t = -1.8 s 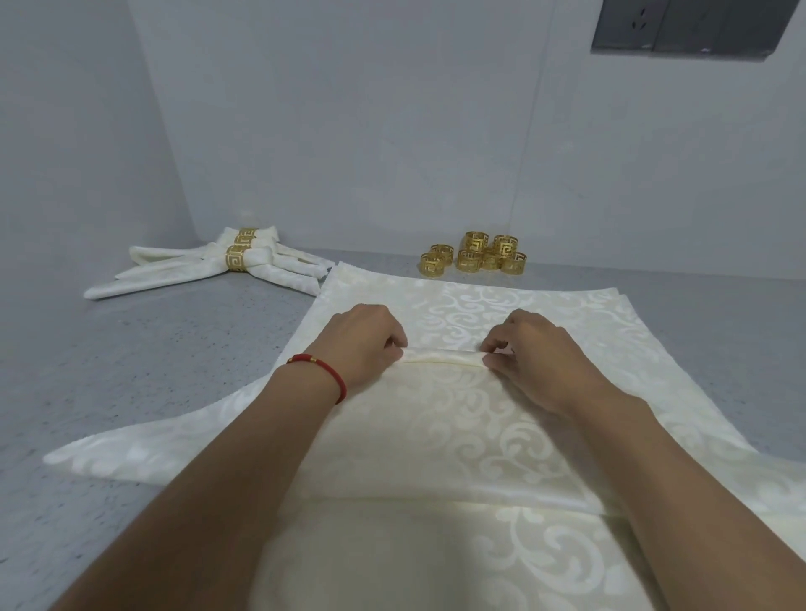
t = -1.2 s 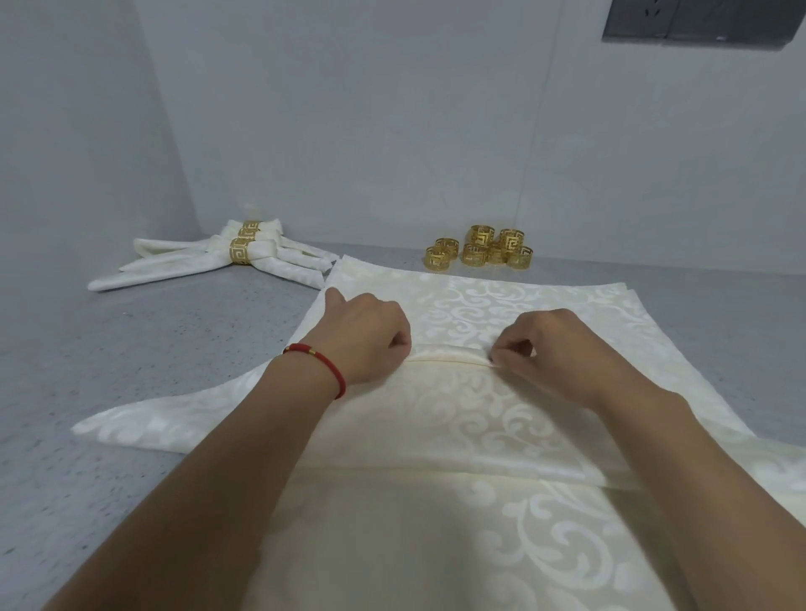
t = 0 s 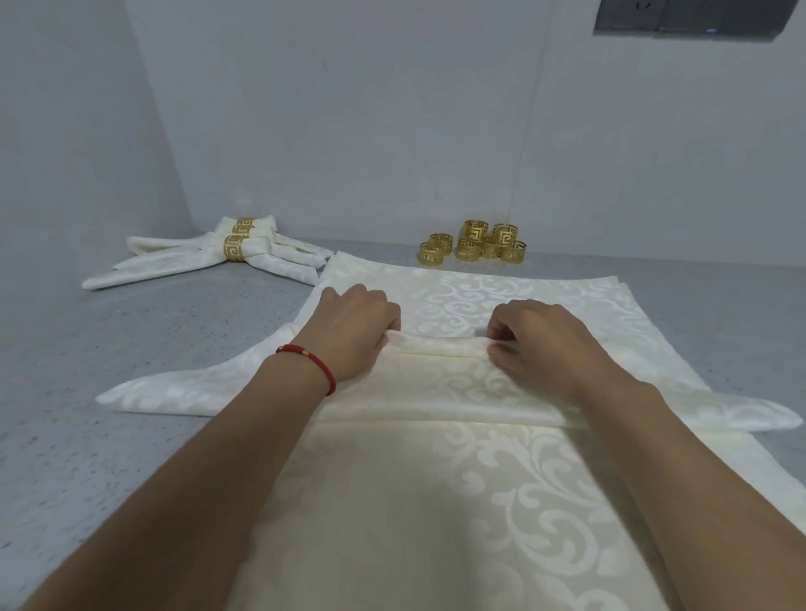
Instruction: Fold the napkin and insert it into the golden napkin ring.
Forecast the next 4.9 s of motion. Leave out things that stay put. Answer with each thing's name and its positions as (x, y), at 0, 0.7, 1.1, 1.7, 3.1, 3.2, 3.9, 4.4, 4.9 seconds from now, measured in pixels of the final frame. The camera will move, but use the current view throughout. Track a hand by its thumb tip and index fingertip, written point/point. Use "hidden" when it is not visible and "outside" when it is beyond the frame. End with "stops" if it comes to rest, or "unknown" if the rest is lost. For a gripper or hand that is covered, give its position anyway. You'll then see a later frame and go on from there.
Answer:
cream patterned cloth napkin: (441, 375) (439, 373) (442, 376) (443, 386) (410, 400) (396, 399) (409, 398) (432, 387) (485, 411)
left hand: (383, 326)/(394, 331) (380, 337)/(386, 338) (381, 348)/(389, 351) (358, 361)/(387, 365) (380, 413)/(398, 405) (368, 387)/(365, 421) (371, 405)/(362, 409) (400, 403)/(409, 395) (435, 406)/(430, 409)
right hand: (499, 342)/(499, 341) (496, 346)/(496, 346) (492, 350)/(505, 361) (504, 373)/(497, 368) (402, 376)/(414, 339) (407, 371)/(419, 332) (407, 387)/(415, 335) (417, 379)/(421, 330) (476, 311)/(453, 311)

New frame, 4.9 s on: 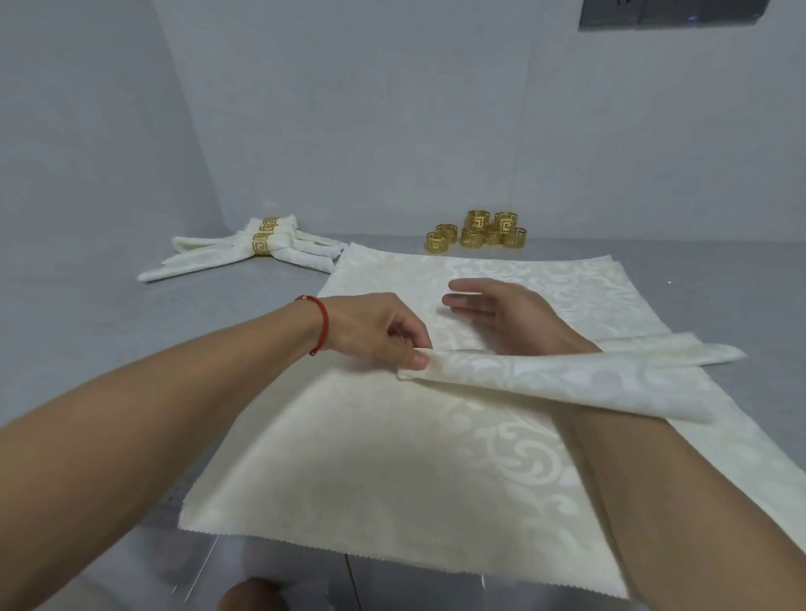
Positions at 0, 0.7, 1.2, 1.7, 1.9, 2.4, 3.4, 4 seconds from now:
cream patterned cloth napkin: (472, 365) (485, 368) (477, 369) (459, 371) (456, 369) (448, 363) (462, 351) (464, 355)
left hand: (429, 362)/(426, 365) (431, 365)/(422, 372) (426, 365)/(414, 359) (430, 365)/(418, 365) (422, 369)/(420, 373) (446, 362)/(427, 363) (457, 354)/(448, 344) (452, 357)/(454, 346)
right hand: (465, 283)/(446, 284) (502, 355)/(522, 353) (506, 341)/(512, 350) (471, 367)/(494, 361) (471, 363)/(494, 357) (463, 380)/(454, 343) (474, 346)/(465, 350) (483, 355)/(474, 364)

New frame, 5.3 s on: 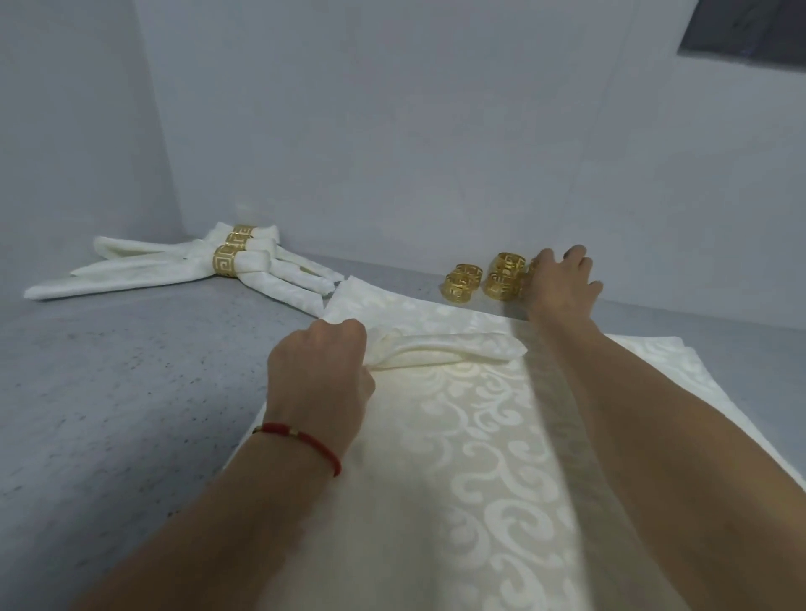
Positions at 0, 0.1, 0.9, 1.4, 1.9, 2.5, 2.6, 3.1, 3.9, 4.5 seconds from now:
cream patterned cloth napkin: (390, 349) (386, 350) (390, 345) (382, 342) (387, 337) (401, 366) (404, 366) (411, 352) (448, 360) (450, 369)
golden napkin ring: hidden hidden (543, 346) (507, 359) (502, 363) (444, 377) (439, 372) (455, 352) (485, 368) (485, 372)
left hand: (361, 352)/(350, 350) (359, 352)/(348, 350) (333, 362)/(333, 359) (323, 367)/(316, 368) (335, 364)/(322, 362) (346, 401)/(361, 386) (353, 407)/(369, 393) (356, 385)/(361, 381) (395, 363)/(406, 385) (395, 375)/(413, 389)
right hand: (548, 290)/(545, 272) (550, 296)/(542, 280) (557, 338)/(541, 325) (510, 382)/(512, 343) (510, 388)/(509, 348) (455, 403)/(456, 359) (449, 396)/(458, 353) (481, 353)/(464, 346) (481, 363)/(478, 370) (481, 376)/(479, 381)

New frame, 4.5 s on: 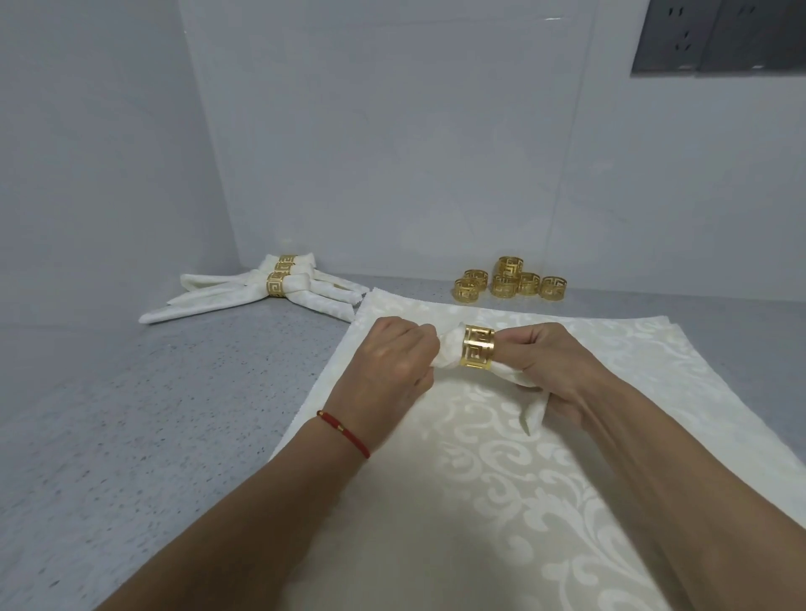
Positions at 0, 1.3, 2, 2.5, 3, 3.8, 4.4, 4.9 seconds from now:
cream patterned cloth napkin: (450, 345) (442, 332) (434, 328) (441, 342) (425, 332) (424, 502) (420, 492) (294, 380)
golden napkin ring: (477, 346) (423, 332) (412, 328) (418, 349) (421, 329) (423, 505) (419, 494) (290, 378)
left hand: (408, 352)/(421, 360) (448, 344)/(432, 309) (440, 339)/(425, 308) (441, 367)/(428, 327) (417, 327)/(407, 319) (397, 478)/(349, 486) (384, 472)/(371, 450) (238, 368)/(244, 335)
right hand: (475, 350)/(475, 356) (452, 325)/(454, 327) (451, 324)/(454, 326) (463, 325)/(471, 348) (463, 308)/(470, 340) (466, 513)/(507, 484) (465, 456)/(465, 448) (335, 373)/(349, 369)

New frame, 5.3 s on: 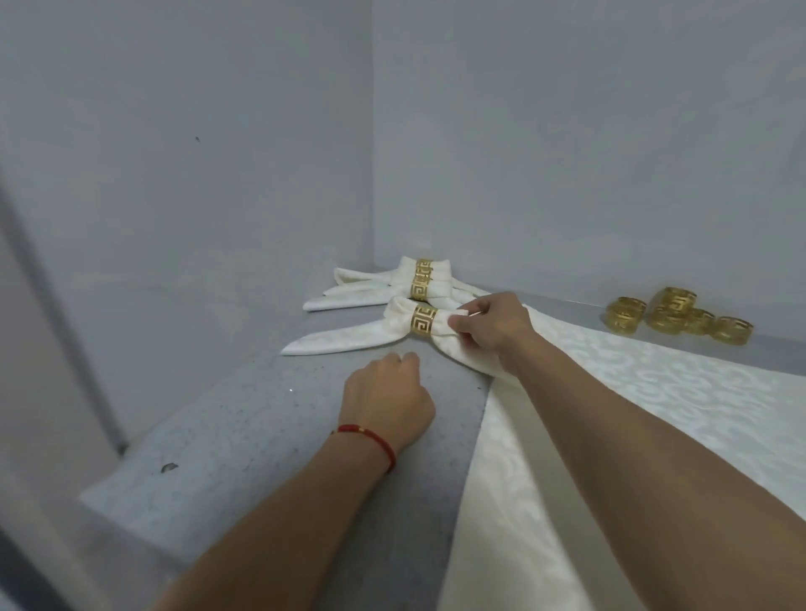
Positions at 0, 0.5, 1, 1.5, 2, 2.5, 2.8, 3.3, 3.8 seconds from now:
cream patterned cloth napkin: (422, 324) (414, 302) stops
golden napkin ring: (422, 320) (414, 299) stops
cream patterned cloth napkin: (617, 441) (617, 441) (617, 441) (617, 441) (617, 441) (639, 472) (643, 473) (609, 467) (616, 466)
left hand: (414, 377)/(412, 379) (411, 368)/(405, 373) (409, 371)/(408, 377) (635, 491)/(605, 487) (640, 520)/(643, 501) (669, 510)/(673, 489) (594, 428)/(596, 410) outside outside
right hand: (448, 321)/(457, 318) (446, 298)/(449, 302) (636, 365)/(627, 358) outside outside outside outside outside outside

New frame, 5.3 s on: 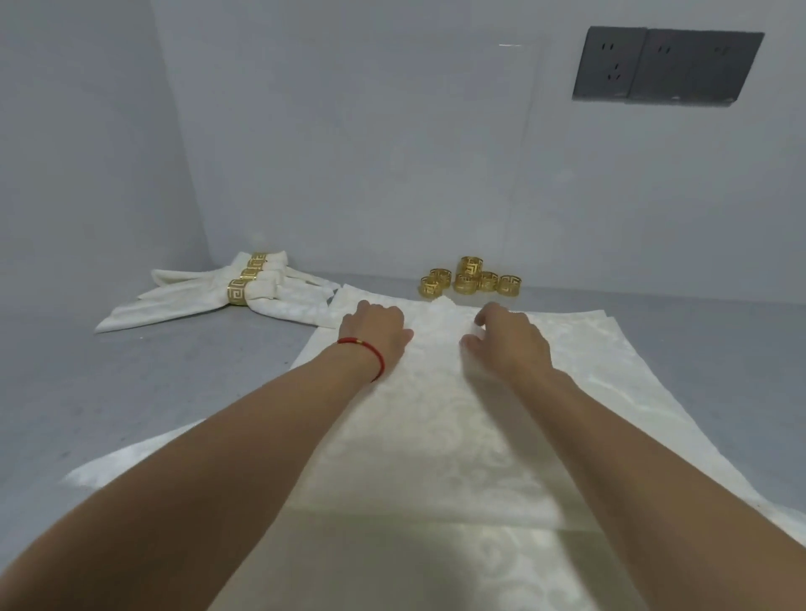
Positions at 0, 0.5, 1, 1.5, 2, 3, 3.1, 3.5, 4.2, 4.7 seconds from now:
cream patterned cloth napkin: (435, 422) (427, 428) (428, 433) (430, 436) (432, 428) (431, 429) (434, 430) (427, 431) (435, 438) (433, 440)
left hand: (403, 323)/(389, 333) (410, 326)/(415, 315) (411, 349)/(430, 339) (409, 344)/(431, 330) (423, 317)/(419, 311) (427, 325)/(431, 328) (426, 325)/(428, 328) (407, 325)/(424, 328) (413, 326)/(420, 332) (412, 327)/(426, 336)
right hand: (475, 338)/(482, 332) (433, 361)/(439, 359) (453, 314)/(454, 308) (448, 323)/(446, 325) (448, 320)/(444, 315) (458, 319)/(449, 317) (461, 313)/(456, 311) (457, 332)/(445, 334) (448, 330)/(447, 334) (455, 328)/(446, 333)

